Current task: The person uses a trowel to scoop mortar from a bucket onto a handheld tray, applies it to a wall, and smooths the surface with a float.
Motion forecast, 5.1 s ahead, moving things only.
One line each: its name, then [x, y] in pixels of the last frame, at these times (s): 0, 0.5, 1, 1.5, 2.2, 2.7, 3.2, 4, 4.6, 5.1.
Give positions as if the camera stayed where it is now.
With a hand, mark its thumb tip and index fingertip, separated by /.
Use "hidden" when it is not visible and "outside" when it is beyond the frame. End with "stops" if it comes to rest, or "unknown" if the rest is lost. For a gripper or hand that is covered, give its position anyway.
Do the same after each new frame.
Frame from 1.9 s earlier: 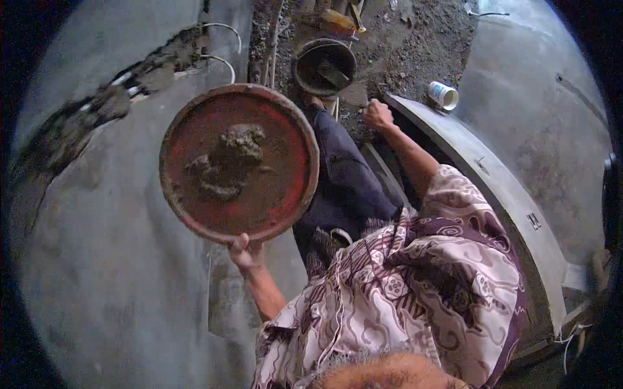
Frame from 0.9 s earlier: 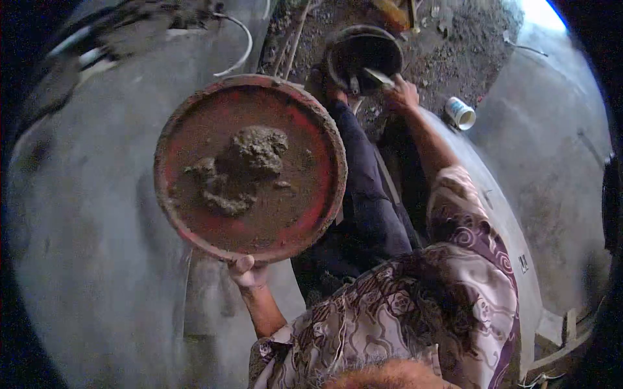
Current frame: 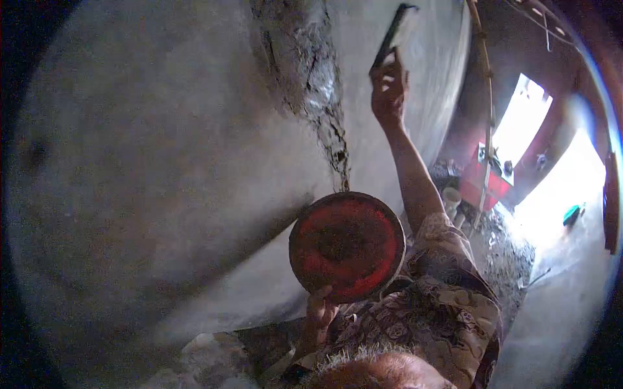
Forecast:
round red mortar tray: [347, 247] [421, 178] hidden hidden [474, 171] [480, 190] [435, 138] [457, 170] [448, 188] [400, 170]
rectangular plastering float: [393, 39] outside outside outside outside hidden outside outside [418, 27] outside
left hand: [326, 288]/[329, 275] [410, 218]/[408, 206] unknown
right hand: [375, 68]/[390, 49] outside outside outside outside unknown

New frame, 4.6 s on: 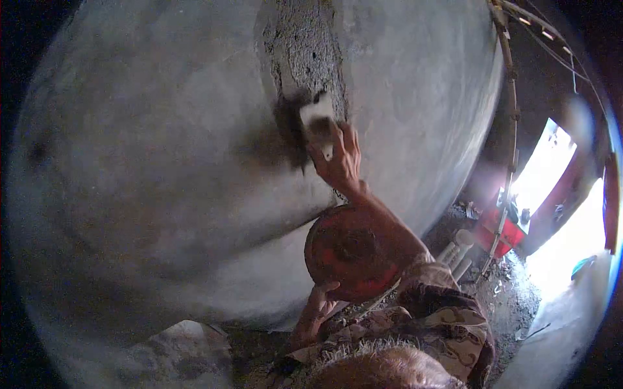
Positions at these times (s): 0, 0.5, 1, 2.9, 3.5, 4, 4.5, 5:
round red mortar tray: [355, 254] [329, 235] [334, 257] hidden hidden [313, 249] [318, 234] [320, 234]
rectangular plastering float: [317, 128] [263, 46] outside [241, 74] [235, 53] [267, 21] [265, 75] [272, 84]
left hand: [333, 282]/[336, 276] [309, 262]/[314, 253] [309, 280]/[315, 271] unknown
right hand: [314, 137]/[327, 112] [256, 47]/[268, 27] outside [233, 81]/[236, 60] [226, 59]/[234, 40] [256, 6]/outside [276, 86]/[262, 80] [283, 3]/outside

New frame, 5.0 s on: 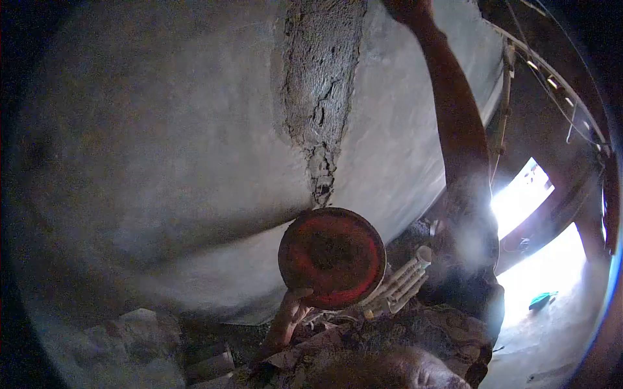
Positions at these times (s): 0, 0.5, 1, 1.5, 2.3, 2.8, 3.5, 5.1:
round red mortar tray: [332, 258] [330, 262] [333, 264] [323, 255] [331, 246] [363, 253] hidden [353, 277]
rectangular plastering float: [337, 73] [347, 89] [314, 142] [309, 149] [315, 164] [359, 172] hidden [416, 31]
left hand: [309, 287]/[312, 276] [308, 292]/[310, 283] [314, 285]/[315, 278] [304, 277]/[307, 265] [309, 262]/[312, 253] [341, 270]/[342, 259] unknown
right hand: outside [337, 106]/[340, 85] [307, 148]/[317, 127] [301, 156]/[308, 141] [312, 173]/[312, 163] [356, 181]/[356, 170] unknown

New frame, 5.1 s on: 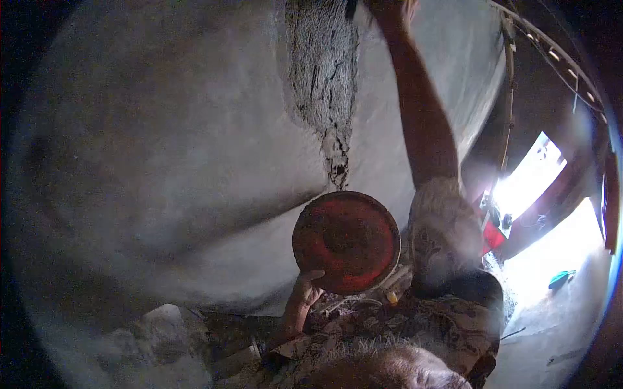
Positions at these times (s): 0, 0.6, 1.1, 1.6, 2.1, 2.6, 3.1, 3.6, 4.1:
round red mortar tray: [347, 242] [353, 229] [356, 222] [374, 221] [403, 204] [408, 229] [393, 235] [351, 249] [353, 245]
rectangular plastering float: [358, 7] [353, 62] [349, 94] [397, 69] [409, 115] [430, 85] outside outside [341, 27]

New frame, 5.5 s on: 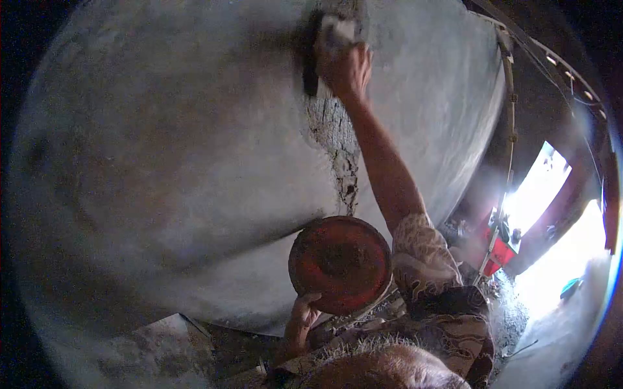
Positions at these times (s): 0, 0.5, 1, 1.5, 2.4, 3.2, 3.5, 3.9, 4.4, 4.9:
round red mortar tray: [340, 265] [333, 262] [333, 261] [334, 271] [337, 265] [340, 250] [330, 248] [325, 227] [313, 237] [323, 235]
rectangular plastering float: [333, 47] [308, 109] [313, 160] [318, 180] hidden [376, 227] [380, 237] [378, 231] [352, 227] hidden
left hand: [317, 293]/[317, 277] [312, 289]/[314, 276] [314, 281]/[315, 270] [314, 292]/[315, 281] [320, 285]/[320, 270] [328, 269]/[325, 260] [318, 268]/[312, 263] [319, 245]/[313, 238] [302, 256]/[297, 249] [313, 261]/[310, 253]
right hand: [318, 48]/[330, 30] [309, 97]/[312, 80] [312, 172]/[308, 160] [323, 190]/[314, 183] [325, 130]/[327, 119] [383, 221]/[381, 221] [386, 229]/[382, 229] [375, 230]/[380, 225] [355, 225]/[358, 226] [375, 235]/[380, 239]

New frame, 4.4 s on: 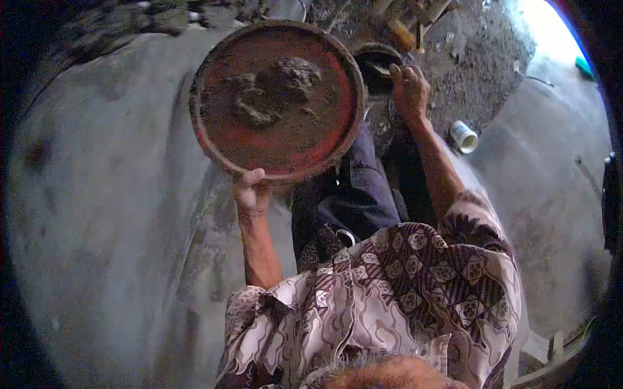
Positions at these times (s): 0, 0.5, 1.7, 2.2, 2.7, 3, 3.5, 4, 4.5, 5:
round red mortar tray: [277, 102] [305, 101] [225, 163] [279, 161] [257, 186] [266, 190] [251, 209] [283, 186] [264, 204] [285, 195]
wide-bladed metal trowel: hidden [436, 102] [298, 125] [289, 152] [261, 114] [260, 98] [285, 197] [279, 137] [300, 195] [304, 164]
left hand: [255, 169]/[242, 143] [283, 190]/[272, 158] [220, 214]/[213, 198] [263, 209]/[260, 186] [246, 221]/[244, 200] [255, 231]/[254, 203] [246, 247]/[236, 222] [270, 218]/[263, 198] [252, 241]/[242, 218] [273, 226]/[264, 206]
right hand: [392, 68]/[400, 70] [435, 98]/[441, 106] [327, 143]/[328, 138] [309, 143]/[308, 135] [292, 148]/[290, 137] [293, 121]/[295, 109] [327, 198]/[328, 190] [316, 172]/[314, 158] [343, 202]/[347, 198] [335, 197]/[334, 189]

